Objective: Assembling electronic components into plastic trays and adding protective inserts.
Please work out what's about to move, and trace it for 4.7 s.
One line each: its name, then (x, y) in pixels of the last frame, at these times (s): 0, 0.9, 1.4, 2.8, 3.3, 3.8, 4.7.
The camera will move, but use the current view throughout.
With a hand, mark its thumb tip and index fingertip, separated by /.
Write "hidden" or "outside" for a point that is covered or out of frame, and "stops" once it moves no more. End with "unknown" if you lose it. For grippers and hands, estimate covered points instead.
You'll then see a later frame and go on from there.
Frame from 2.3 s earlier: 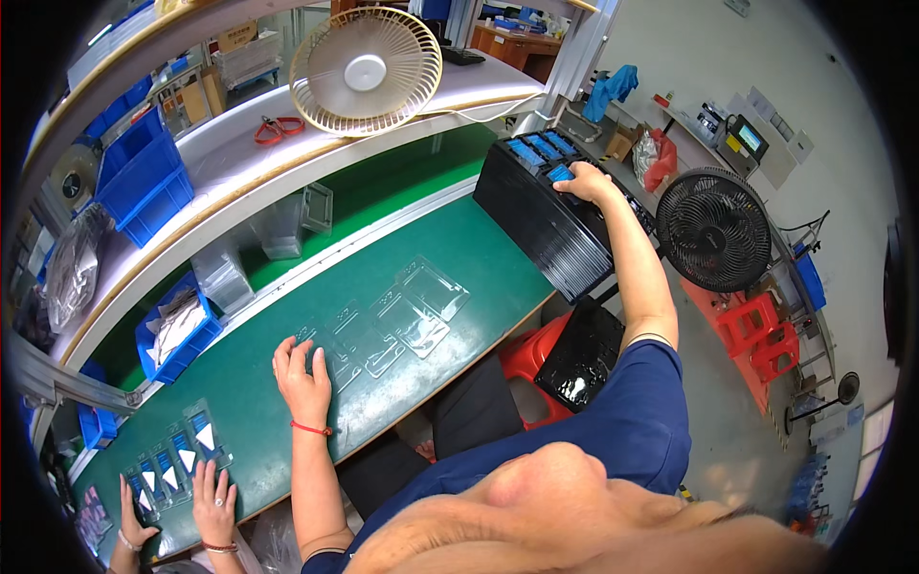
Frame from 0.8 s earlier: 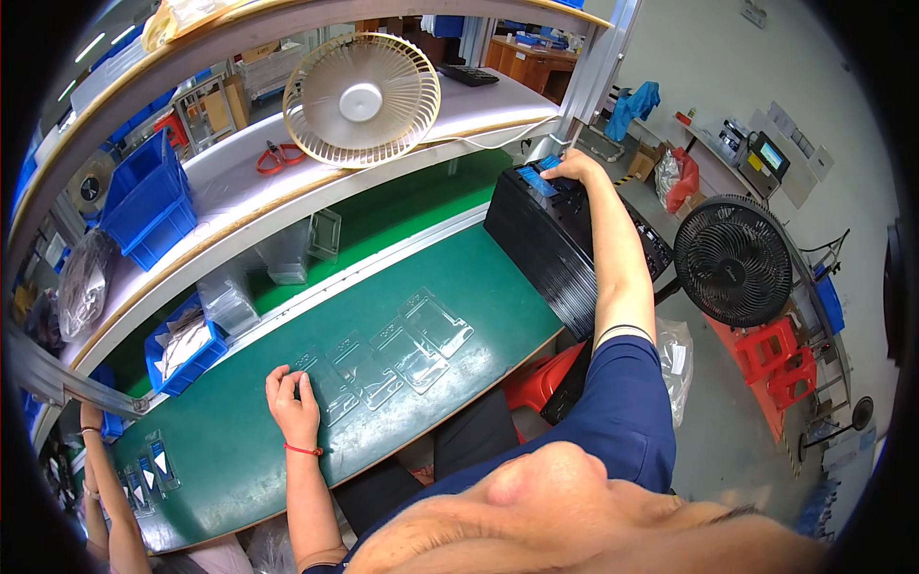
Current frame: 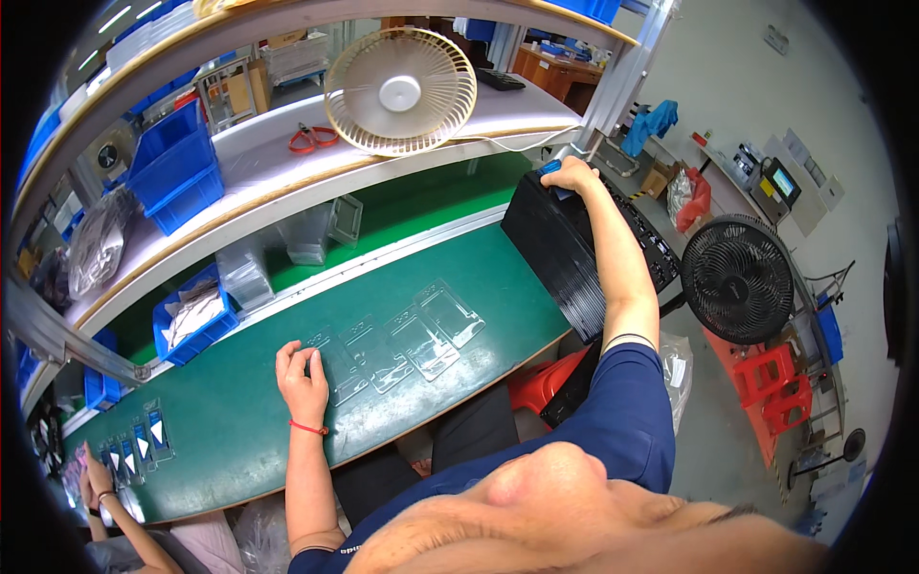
clear plastic blister tray: (375, 357) (375, 357) (375, 357) (375, 388) (358, 379) stops
blue and black battery: hidden (335, 400) (323, 379) (306, 393) stops
blue and black battery: hidden hidden (316, 401) (390, 372) (377, 374) stops
blue and black battery: hidden hidden hidden (360, 382) (347, 373) (429, 330) (352, 368)
blue and black battery: hidden hidden hidden (342, 392) (324, 385) (382, 372) (435, 336)
left hand: (313, 355)/(310, 353) (355, 408)/(342, 383) (323, 412)/(313, 389) (369, 397)/(355, 376) (355, 391)/(338, 372) (388, 379)/(389, 362) (436, 379)/(419, 362)
right hand: (547, 184)/(562, 177) (348, 390)/(342, 377) (338, 368)/(329, 348) (405, 382)/(376, 364) (374, 365)/(361, 348) (429, 325)/(431, 325) (436, 337)/(435, 328)

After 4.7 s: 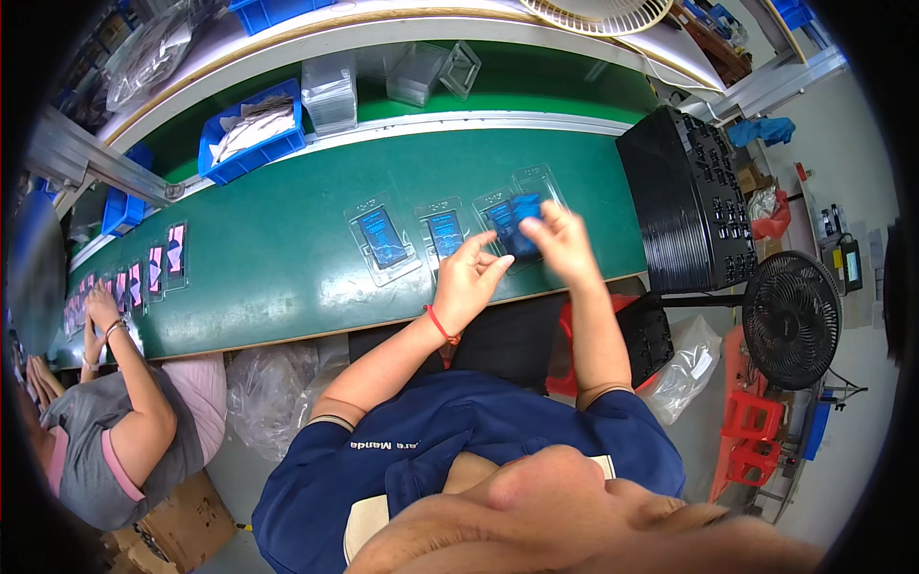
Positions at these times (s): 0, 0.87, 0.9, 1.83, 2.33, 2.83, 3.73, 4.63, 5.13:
clear plastic blister tray: (445, 237) (423, 225) (424, 223) (365, 261) stops
clear plastic blister tray: (540, 189) (517, 211) (513, 211) (466, 224) stops
blue and black battery: (445, 234) (423, 220) (426, 220) (365, 254) stops
blue and black battery: (526, 220) (515, 206) (510, 207) (465, 220) stops
white triangular insert: hidden hidden hidden hidden hidden hidden (318, 240) (319, 262) (319, 262)
white triangular insert: hidden hidden hidden hidden hidden hidden (347, 236) (364, 271) (365, 270)
left hand: (510, 263)/(498, 239) (484, 266)/(468, 225) (479, 263)/(459, 220) (259, 115)/(262, 114) (243, 117)/(246, 111) (255, 128)/(256, 125) (330, 233)/(333, 231) (256, 123)/(257, 121) (221, 116)/(223, 116)
right hand: (526, 221)/(527, 212) (496, 268)/(508, 204) (492, 271)/(498, 209) (446, 267)/(440, 223) unknown

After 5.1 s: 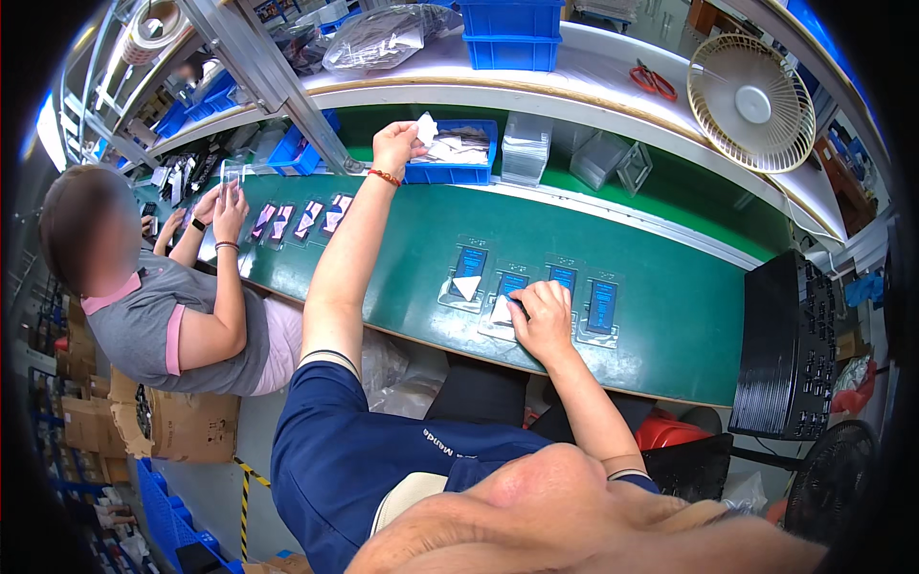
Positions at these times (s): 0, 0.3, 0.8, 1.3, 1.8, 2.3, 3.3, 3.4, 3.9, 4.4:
clear plastic blister tray: (467, 276) (467, 276) (467, 276) (467, 276) (453, 261) (352, 229) (345, 239) stops
clear plastic blister tray: (507, 303) (507, 303) (507, 303) (507, 303) (493, 275) (384, 234) (378, 239) stops
clear plastic blister tray: (561, 288) (561, 288) (561, 288) (561, 288) (542, 283) (425, 253) (416, 253) stops
clear plastic blister tray: (602, 310) (602, 310) (602, 310) (602, 310) (581, 283) (460, 249) stops
blue and black battery: (468, 270) (468, 270) (468, 270) (468, 270) (454, 256) (354, 227) (347, 234) stops
blue and black battery: (510, 294) (510, 294) (510, 294) (510, 294) (494, 268) (384, 230) stops
blue and black battery: (561, 284) (561, 284) (561, 284) (551, 281) (540, 278) (423, 249) stops
blue and black battery: (602, 307) (602, 307) (602, 307) (602, 307) (580, 280) (540, 269) (461, 250) stops
white triangular insert: (467, 287) (467, 287) (467, 287) (467, 287) (458, 270) (415, 262) (342, 249) stops
white triangular insert: (501, 311) (501, 311) (501, 311) (501, 311) (489, 282) (375, 244) stops
white triangular insert: (427, 129) (519, 221) (561, 291) (551, 287) (541, 282) (421, 251) stops
white triangular insert: (425, 133) (511, 228) (545, 267) (591, 314) (578, 292) (539, 282) (453, 263) stops
black plastic battery tray: (816, 344) (816, 344) (816, 344) (816, 344) (816, 344) (816, 344) (841, 334) (842, 377) (687, 488) (689, 469)
left hand: (418, 125)/(419, 125) (504, 216)/(507, 211) (543, 259)/(543, 252) (586, 307)/(586, 277) (502, 299)/(476, 257) (380, 242)/(363, 222) (563, 338)/(572, 320) (563, 336)/(572, 319) (558, 336)/(569, 319) (552, 331)/(562, 315)
right hand: (513, 306)/(517, 299) (542, 273)/(554, 258) (559, 312)/(565, 299) (603, 324)/(619, 302) (549, 329)/(551, 280) (429, 288)/(435, 236) (821, 378)/(834, 362) (809, 422)/(823, 410) (683, 452)/(688, 457) (678, 432)/(681, 438)

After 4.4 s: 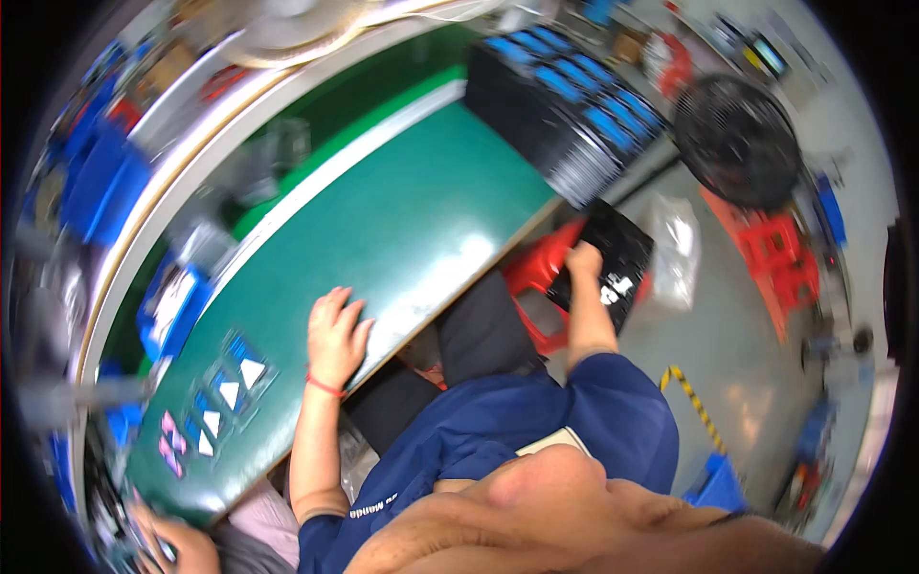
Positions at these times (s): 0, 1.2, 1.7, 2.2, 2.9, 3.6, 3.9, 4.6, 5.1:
stack of clear plastic trays: (254, 172) (283, 162) (292, 166) stops
clear plastic blister tray: (290, 143) (290, 140) (320, 223) (320, 274) stops
clear plastic blister tray: hidden hidden hidden hidden (279, 163) (319, 260) (328, 254) (342, 239) (342, 239)
clear plastic blister tray: hidden hidden hidden hidden (302, 151) (349, 251) (350, 269) (341, 256) (337, 271)
clear plastic blister tray: hidden hidden hidden hidden (295, 156) (338, 261) (337, 277) (305, 291) (286, 297)
left hand: (369, 322)/(360, 305) (388, 293)/(381, 291) (388, 296)/(381, 291) (368, 254)/(365, 250) (347, 233)/(345, 229) (338, 251)/(344, 259) (331, 261)/(335, 270) (296, 279)/(304, 289) (330, 273)/(319, 276)
right hand: (569, 250)/(577, 250) (313, 184)/(305, 160) (402, 210)/(388, 187) (393, 229)/(400, 190) (313, 181)/(329, 133) (369, 257)/(371, 224) (359, 266)/(366, 223) (338, 266)/(352, 228) (324, 170)/(332, 136)

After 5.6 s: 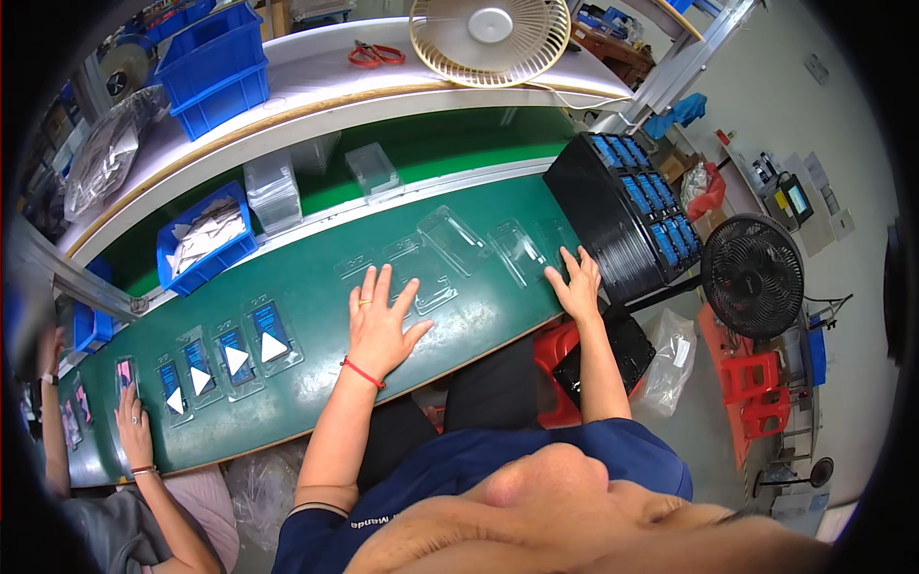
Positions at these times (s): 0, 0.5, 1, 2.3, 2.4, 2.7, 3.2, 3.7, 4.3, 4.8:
clear plastic blister tray: (517, 253) (471, 231) (458, 251) stops
clear plastic blister tray: (421, 276) (391, 270) (374, 287) stops
clear plastic blister tray: (359, 280) (333, 285) (328, 297) stops
clear plastic blister tray: (561, 247) (503, 219) (495, 235) stops
left hand: (428, 322)/(414, 285) (398, 310)/(382, 285) (349, 286)/(340, 288) (345, 284)/(338, 290) (346, 284)/(340, 289) (347, 287)/(341, 291) (351, 288)/(344, 293) (356, 286)/(350, 292) (369, 289)/(367, 292) (401, 337)/(396, 304)
right hand: (545, 273)/(564, 249) (491, 257)/(495, 220) (538, 254)/(555, 217) (650, 225)/(666, 229) (644, 229)/(661, 230) (642, 230)/(659, 236) (622, 181)/(645, 174) (615, 181)/(641, 179) (607, 168)/(616, 175) (398, 310)/(391, 306)

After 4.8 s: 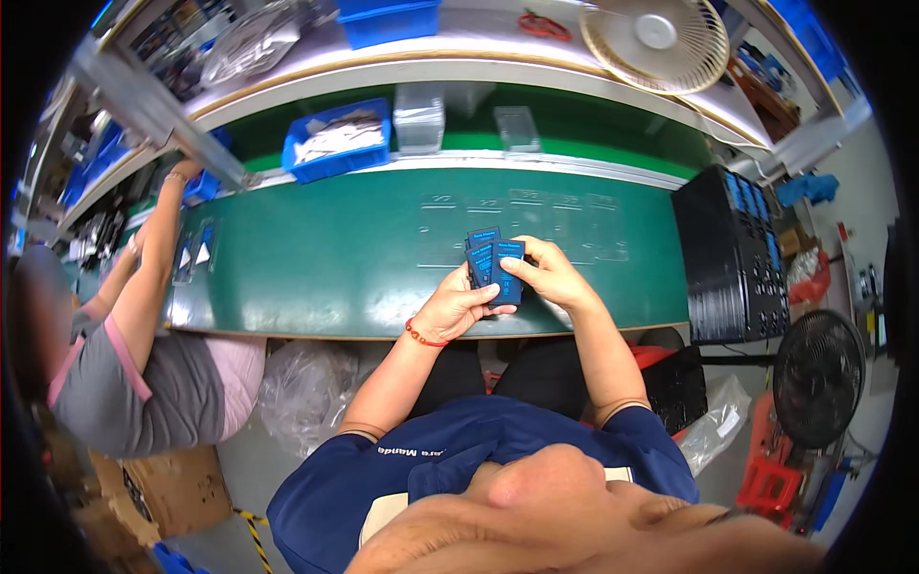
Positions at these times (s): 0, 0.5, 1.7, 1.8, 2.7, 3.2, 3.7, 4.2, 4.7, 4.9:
blue and black battery: (507, 271) (441, 231) stops
blue and black battery: (484, 268) (407, 268) (490, 232) stops
blue and black battery: hidden hidden (461, 262) (460, 262) (534, 231) stops
blue and black battery: hidden hidden (449, 265) (449, 265) (503, 270) (527, 273) (575, 236) (566, 238) stops
blue and black battery: hidden hidden (441, 268) (441, 268) (485, 267) (496, 267) (539, 271) (544, 274) (615, 233) (597, 243)
left hand: (496, 286)/(502, 255) (417, 284)/(412, 256) (466, 278)/(467, 255) (466, 278)/(467, 255) (509, 278)/(509, 259) (517, 279)/(513, 260) (551, 283)/(553, 264) (554, 288)/(553, 265) (571, 291)/(571, 252) (560, 285)/(556, 246)
right hand: (502, 260)/(497, 255) (440, 223)/(448, 204) (490, 233)/(493, 210) (490, 234)/(493, 212) (533, 241)/(535, 213) (525, 259)/(527, 240) (569, 229)/(580, 213) (567, 246)/(573, 222) (613, 232)/(623, 209) (596, 247)/(602, 224)

